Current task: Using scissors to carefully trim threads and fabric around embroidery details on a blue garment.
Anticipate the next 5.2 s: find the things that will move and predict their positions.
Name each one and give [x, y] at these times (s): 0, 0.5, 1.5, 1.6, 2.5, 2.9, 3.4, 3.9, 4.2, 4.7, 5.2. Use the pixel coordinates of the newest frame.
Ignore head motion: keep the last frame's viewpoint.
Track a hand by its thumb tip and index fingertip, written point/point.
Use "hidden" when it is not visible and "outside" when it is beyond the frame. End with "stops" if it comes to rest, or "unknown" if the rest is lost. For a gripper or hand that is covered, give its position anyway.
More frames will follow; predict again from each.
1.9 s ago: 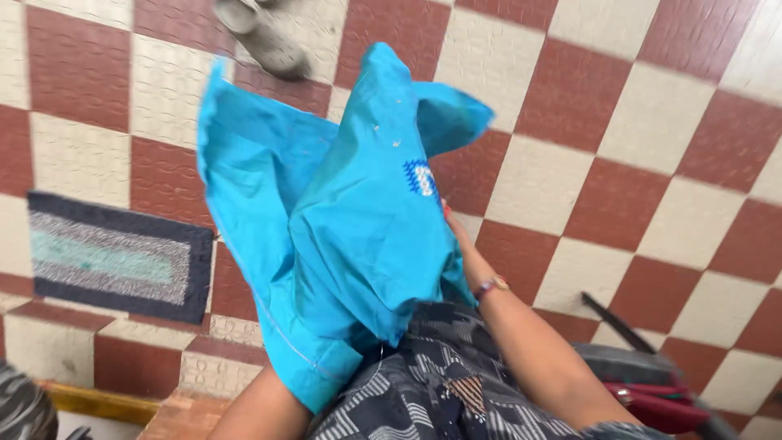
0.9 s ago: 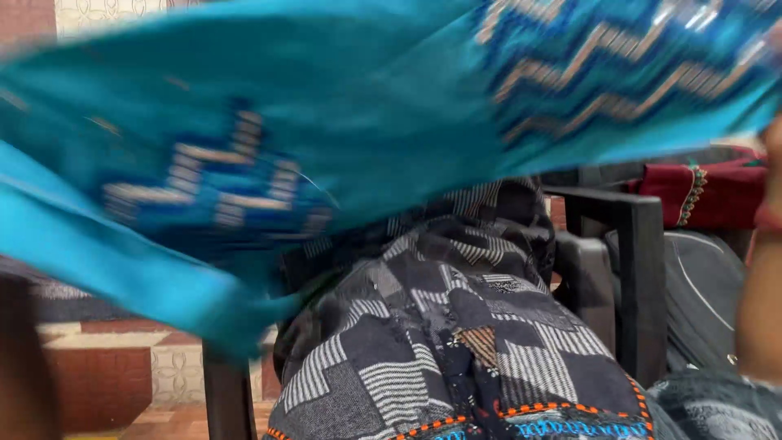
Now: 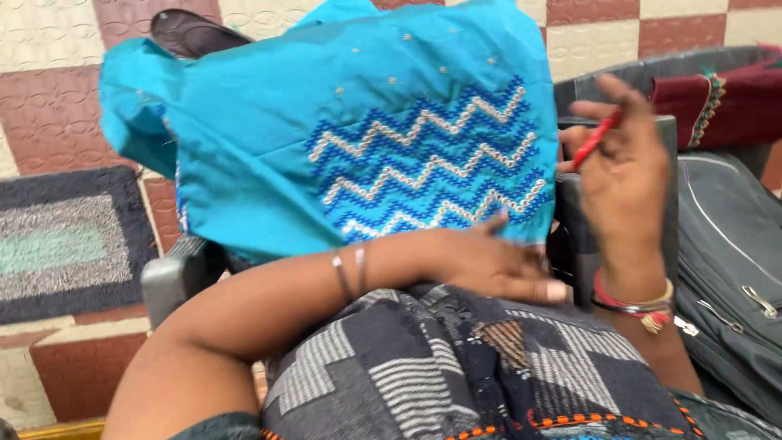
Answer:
blue embroidered garment: [348, 137] [348, 137] [351, 153] [350, 152] [337, 155] [335, 155] [344, 148] [344, 148] [372, 148] [363, 140] [365, 137]
small red-handled scissors: [596, 132] [584, 116] [476, 140] [466, 140] [441, 120] [443, 119] [444, 120] [490, 111] [424, 230] [389, 293] [408, 202]
left hand: [547, 291]/[548, 285] [339, 147]/[355, 143] [397, 81]/[389, 78] [394, 75]/[386, 71] [398, 84]/[392, 83] [395, 82]/[390, 81] [376, 45]/[361, 26] [420, 295]/[452, 269] [317, 290]/[315, 335] [321, 220]/[328, 221] [343, 234]/[347, 206]
right hand: [583, 130]/[617, 85] [560, 145]/[578, 94] [471, 163]/[498, 141] [463, 162]/[489, 140] [446, 146]/[458, 120] [449, 140]/[461, 118] [447, 144]/[466, 119] [472, 125]/[490, 88] [427, 259]/[400, 206] [401, 323]/[351, 287] [418, 225]/[422, 200]

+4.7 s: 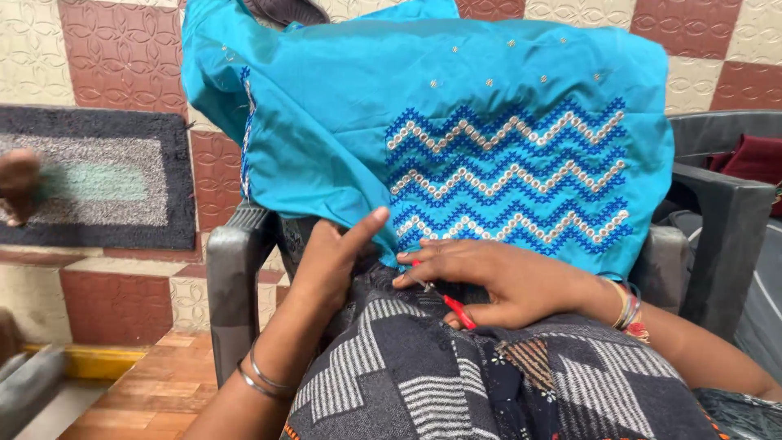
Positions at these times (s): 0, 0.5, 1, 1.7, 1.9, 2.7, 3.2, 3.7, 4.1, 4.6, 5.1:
small red-handled scissors: [440, 295] [470, 206] [458, 199] [437, 223] [448, 223] [455, 211] [430, 192] [459, 173] [422, 204] [468, 141] [378, 233]
left hand: [375, 208]/[377, 209] [396, 227]/[400, 198] [400, 237]/[403, 207] [399, 236]/[392, 203] [396, 234]/[389, 209] [391, 231]/[385, 206] [395, 239]/[387, 197] [391, 243]/[386, 207] [384, 237]/[376, 202] [383, 236]/[373, 204] [346, 204]/[354, 181]
right hand: [448, 328]/[401, 282] [477, 231]/[486, 207] [467, 211]/[483, 198] [458, 247]/[456, 217] [468, 243]/[464, 218] [472, 233]/[462, 210] [448, 209]/[458, 192] [463, 179]/[478, 154] [439, 228]/[439, 199] [470, 171]/[473, 144] [395, 261]/[368, 211]

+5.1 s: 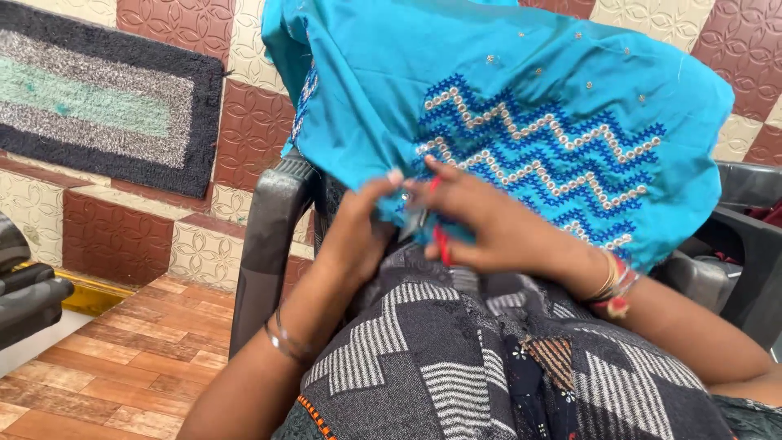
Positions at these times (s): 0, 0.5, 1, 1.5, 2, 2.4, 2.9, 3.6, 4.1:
blue embroidered garment: [479, 122] [479, 118] [463, 111] [458, 116] [459, 116] [472, 106] [474, 105] [482, 110] [478, 110]
small red-handled scissors: [426, 214] [482, 150] [477, 122] [475, 155] [507, 126] [506, 68] [584, 115] [514, 142] [538, 133]
left hand: [398, 179]/[407, 160] [432, 143]/[435, 132] [439, 158]/[439, 135] [432, 155]/[426, 131] [436, 156]/[428, 135] [434, 170]/[432, 150] [445, 131]/[456, 131] [476, 128]/[480, 132] [474, 129]/[475, 126]
right hand: [437, 244]/[422, 190] [477, 181]/[492, 160] [483, 132]/[498, 120] [484, 181]/[489, 152] [511, 150]/[507, 128] [543, 47]/[517, 43] [566, 113]/[582, 90] [514, 169]/[521, 143] [525, 165]/[540, 137]

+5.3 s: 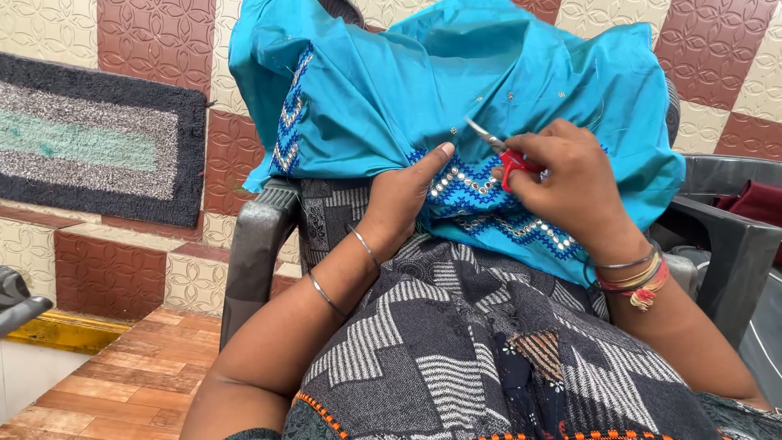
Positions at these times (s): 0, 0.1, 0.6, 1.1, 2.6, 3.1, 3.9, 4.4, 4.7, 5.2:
blue embroidered garment: [450, 128] [450, 129] [449, 128] [451, 125] [451, 124] [450, 127] [453, 127] [471, 127] [464, 123] [443, 124]
small red-handled scissors: [505, 152] [505, 151] [516, 152] [491, 158] [522, 168] [519, 165] [652, 126] [745, 177] [682, 197] [545, 182]
left hand: [448, 149]/[451, 147] [449, 149]/[450, 146] [450, 148]/[452, 148] [446, 148]/[451, 152] [431, 153]/[440, 155] [431, 154]/[440, 154] [430, 139]/[438, 139] [453, 175]/[458, 167] [451, 160]/[458, 168] [480, 168]/[487, 175]
right hand: [513, 172]/[508, 148] [513, 176]/[510, 151] [524, 175]/[519, 152] [498, 181]/[499, 157] [533, 185]/[534, 163] [533, 179]/[530, 161] [627, 134]/[670, 91] [740, 180]/[747, 159] [678, 205]/[679, 182] [534, 193]/[546, 178]

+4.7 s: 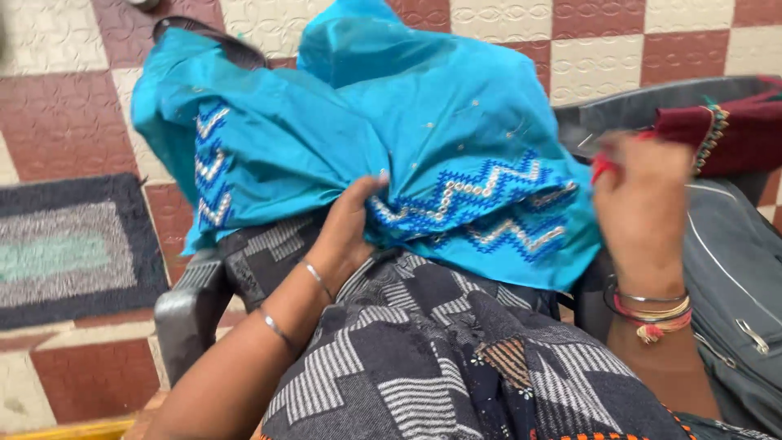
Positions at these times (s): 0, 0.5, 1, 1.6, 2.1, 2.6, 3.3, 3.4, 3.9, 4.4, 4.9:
blue embroidered garment: [379, 144] [361, 150] [364, 146] [365, 156] [363, 158] [369, 159] [376, 136] [376, 133] [370, 145] [366, 150] [386, 157]
small red-handled scissors: [604, 159] [467, 183] [460, 172] [469, 170] [468, 171] [487, 163] [509, 201] [506, 200] [505, 196] [515, 195] [541, 153]
left hand: [381, 181]/[393, 185] [409, 183]/[420, 185] [413, 187]/[426, 192] [415, 187]/[425, 192] [415, 186]/[426, 183] [419, 187]/[427, 182] [412, 166]/[427, 167] [416, 151]/[431, 157] [442, 174]/[453, 181] [438, 177]/[448, 183] [375, 193]/[382, 164]
right hand: [603, 167]/[595, 145] [460, 197]/[467, 180] [455, 185]/[468, 170] [465, 187]/[478, 166] [466, 186]/[476, 166] [485, 180]/[489, 161] [510, 213]/[530, 197] [509, 216]/[528, 198] [510, 213]/[526, 196] [515, 209]/[528, 192] [544, 149]/[567, 117]

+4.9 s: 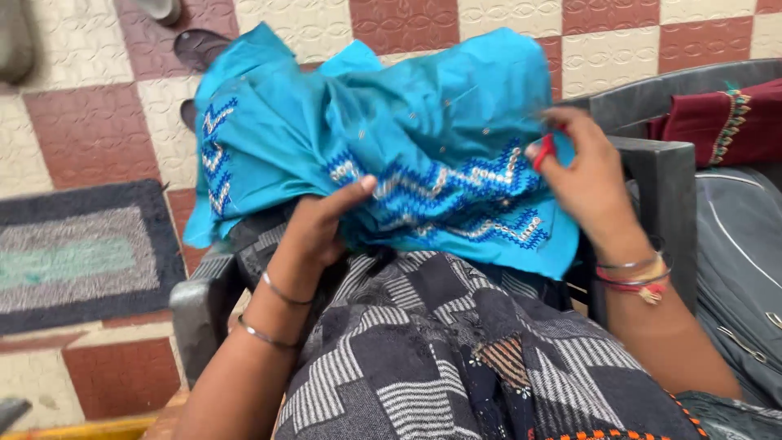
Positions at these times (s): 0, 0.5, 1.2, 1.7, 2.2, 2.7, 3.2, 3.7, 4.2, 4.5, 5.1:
blue embroidered garment: [385, 149] [382, 145] [367, 144] [371, 144] [371, 145] [372, 146] [376, 145] stops
small red-handled scissors: [544, 143] [586, 114] [447, 218] [483, 194] [473, 200] [497, 189] [481, 201] [483, 202] [485, 203] [503, 190] [487, 204]
left hand: [372, 184]/[381, 156] [330, 193]/[319, 169] [396, 167]/[411, 172] [411, 166]/[428, 171] [429, 187]/[436, 184] [431, 191]/[434, 180] [430, 190]/[436, 179] [430, 188]/[435, 179] [432, 186]/[437, 174] stops
right hand: [546, 139]/[570, 106] [600, 118]/[594, 105] [465, 223]/[429, 201] [473, 206]/[498, 193] [467, 222]/[489, 202] [492, 202]/[506, 185] [482, 214]/[500, 199] [489, 217]/[504, 199] [496, 219]/[504, 200] [497, 204]/[520, 193] [495, 221]/[505, 201]

